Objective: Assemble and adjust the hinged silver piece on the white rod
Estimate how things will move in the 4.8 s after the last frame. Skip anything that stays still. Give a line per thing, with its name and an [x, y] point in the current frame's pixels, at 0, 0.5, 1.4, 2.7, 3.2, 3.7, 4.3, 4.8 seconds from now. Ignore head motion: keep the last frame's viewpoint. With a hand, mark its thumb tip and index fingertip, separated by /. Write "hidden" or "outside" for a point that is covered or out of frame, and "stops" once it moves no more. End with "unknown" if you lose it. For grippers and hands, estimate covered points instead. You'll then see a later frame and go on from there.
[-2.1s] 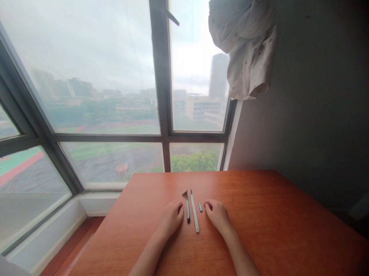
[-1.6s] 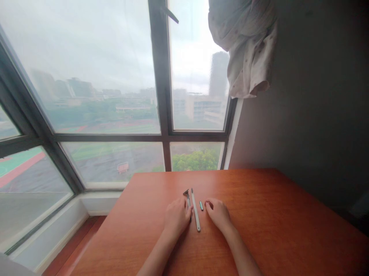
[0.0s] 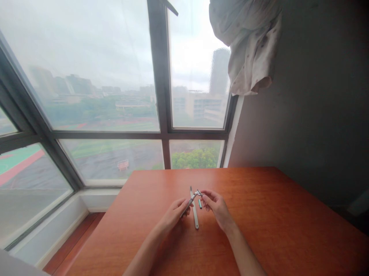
silver and black razor handle: [189, 203] [188, 205] [188, 207] [184, 199] [183, 198] stops
small teal and black razor cartridge: [199, 192] [197, 198] [197, 200] [249, 214] stops
white toothbrush: [194, 209] [194, 209] [194, 209] [194, 209] [194, 209] [195, 206] [204, 193] [205, 195]
left hand: [190, 200]/[193, 208] [189, 197]/[190, 214] [190, 198]/[188, 214] [186, 193]/[188, 206] [186, 195]/[186, 200] [186, 194]/[187, 200] [186, 194]/[187, 198] [184, 193]/[185, 197]
right hand: [203, 196]/[200, 193] [198, 204]/[195, 196] [198, 207]/[195, 196] [250, 217]/[243, 207] [197, 207]/[195, 206] [199, 215]/[193, 199] [206, 194]/[200, 198] [206, 194]/[199, 197]

